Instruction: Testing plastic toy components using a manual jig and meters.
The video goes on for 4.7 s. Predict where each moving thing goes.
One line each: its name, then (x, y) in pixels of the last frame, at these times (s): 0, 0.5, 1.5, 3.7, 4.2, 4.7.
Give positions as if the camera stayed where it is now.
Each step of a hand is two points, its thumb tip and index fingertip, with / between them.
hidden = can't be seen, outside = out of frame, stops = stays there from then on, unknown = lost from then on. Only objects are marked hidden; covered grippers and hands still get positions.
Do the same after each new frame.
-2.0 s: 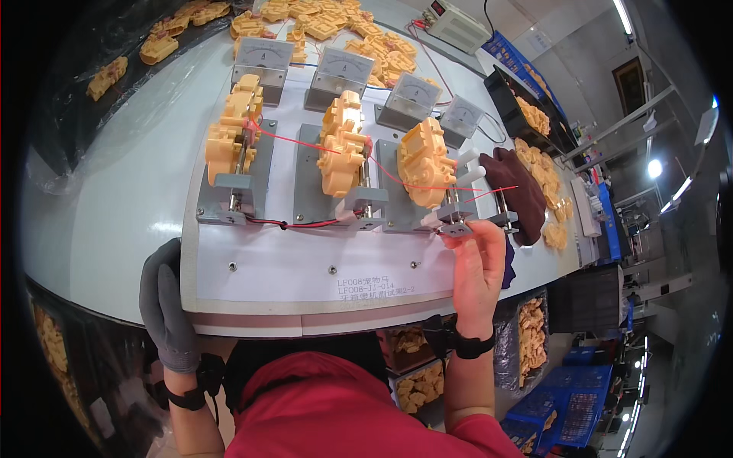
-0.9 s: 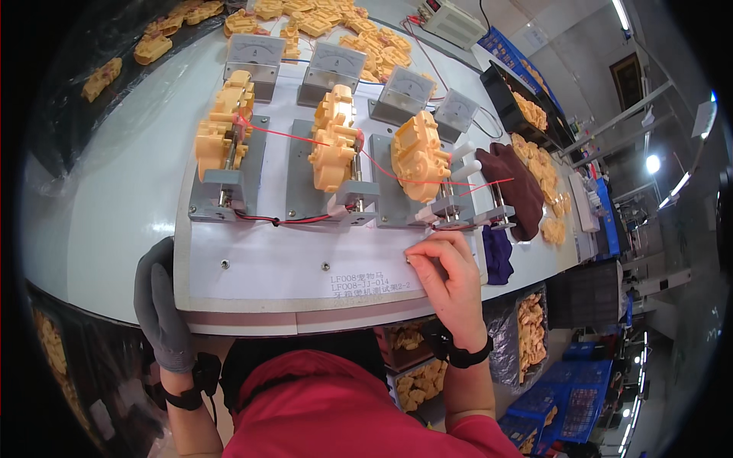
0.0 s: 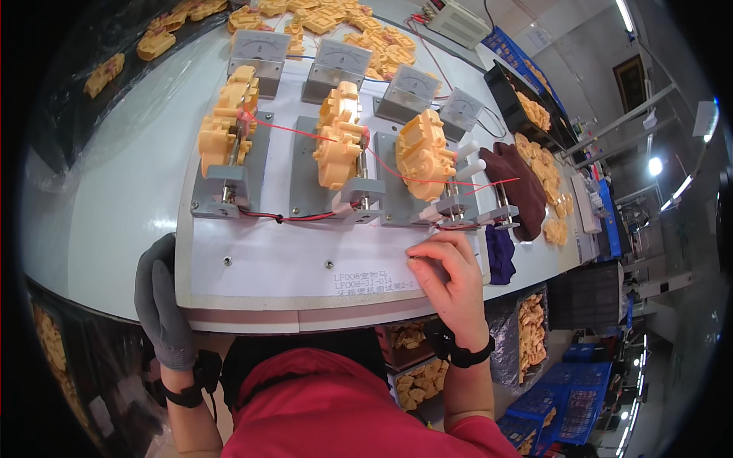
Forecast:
right hand: (414, 264)/(417, 252) (414, 264)/(419, 254) (347, 270)/(346, 254) (344, 269)/(348, 259) (348, 269)/(351, 255) (284, 291)/(272, 266)

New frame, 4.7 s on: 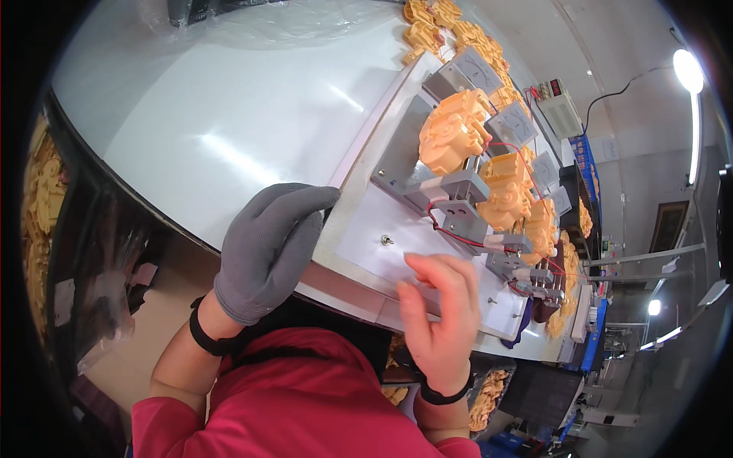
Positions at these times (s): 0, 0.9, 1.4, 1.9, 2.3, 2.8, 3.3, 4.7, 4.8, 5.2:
left hand: (306, 222)/(326, 195) (314, 230)/(330, 201) (309, 228)/(328, 198) (296, 224)/(316, 199) (276, 218)/(298, 193) (261, 207)/(282, 184) (267, 211)/(287, 184) (341, 212)/(344, 200) (343, 213)/(345, 201) (340, 208)/(342, 193)
right hand: (403, 286)/(417, 263) (394, 249)/(401, 239) (401, 263)/(412, 244) (464, 287)/(468, 275) (442, 286)/(454, 277) (487, 308)/(492, 301) (490, 305)/(494, 299) (445, 271)/(454, 275) stops

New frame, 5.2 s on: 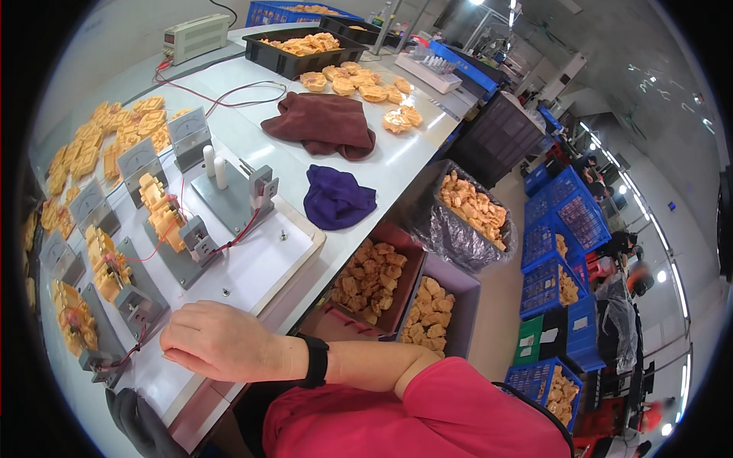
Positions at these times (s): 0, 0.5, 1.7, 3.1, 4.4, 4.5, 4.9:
left hand: (141, 401)/(133, 394) (140, 401)/(134, 395) (135, 404)/(129, 396) (153, 405)/(144, 398) (154, 431)/(136, 412) (156, 433)/(138, 413) (150, 425)/(143, 408)
right hand: (173, 354)/(177, 348) (173, 356)/(178, 349) (175, 355)/(179, 350) (184, 361)/(181, 353) (144, 431)/(105, 402) (142, 430)/(101, 397) (149, 427)/(102, 373)

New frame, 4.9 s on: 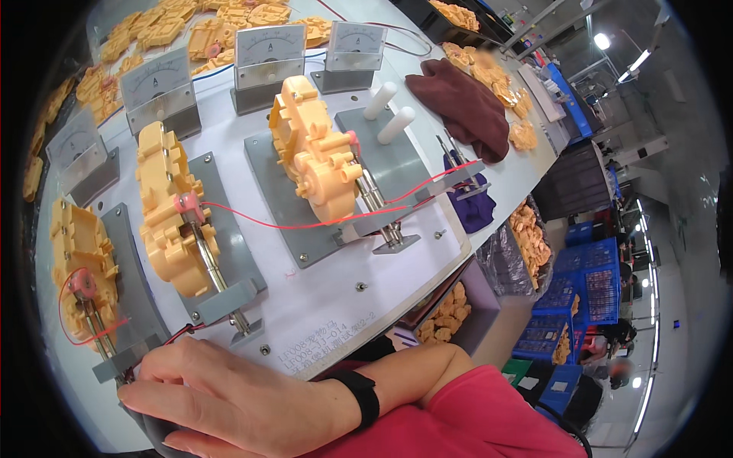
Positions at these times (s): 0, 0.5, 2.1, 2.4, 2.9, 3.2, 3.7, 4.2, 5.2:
yellow plastic toy gearbox: (84, 273) (84, 273) (84, 273) (84, 273) (86, 181) hidden hidden hidden hidden
left hand: (160, 392)/(150, 362) (165, 384)/(153, 346) (199, 386)/(183, 378) (171, 396)/(153, 376) (97, 245)/(60, 168) unknown
right hand: (191, 438)/(137, 393) (191, 439)/(131, 394) (196, 421)/(137, 374) (193, 424)/(134, 371) (200, 404)/(154, 368) (194, 377)/(142, 311) (202, 380)/(146, 314) (223, 376)/(162, 323) (282, 339)/(280, 331)

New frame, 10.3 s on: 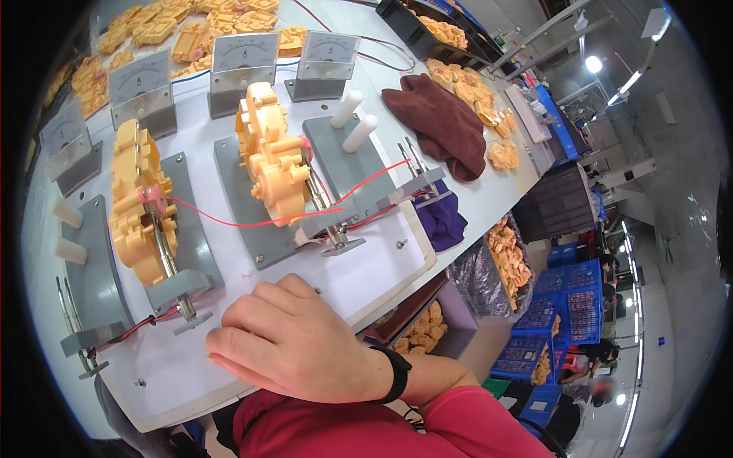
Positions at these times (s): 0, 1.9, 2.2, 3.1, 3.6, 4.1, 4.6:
left hand: (131, 389)/(110, 361) (133, 390)/(110, 361) (134, 389)/(111, 361) (137, 392)/(114, 361) (135, 386)/(113, 360) (138, 388)/(115, 362) (185, 417)/(114, 358)

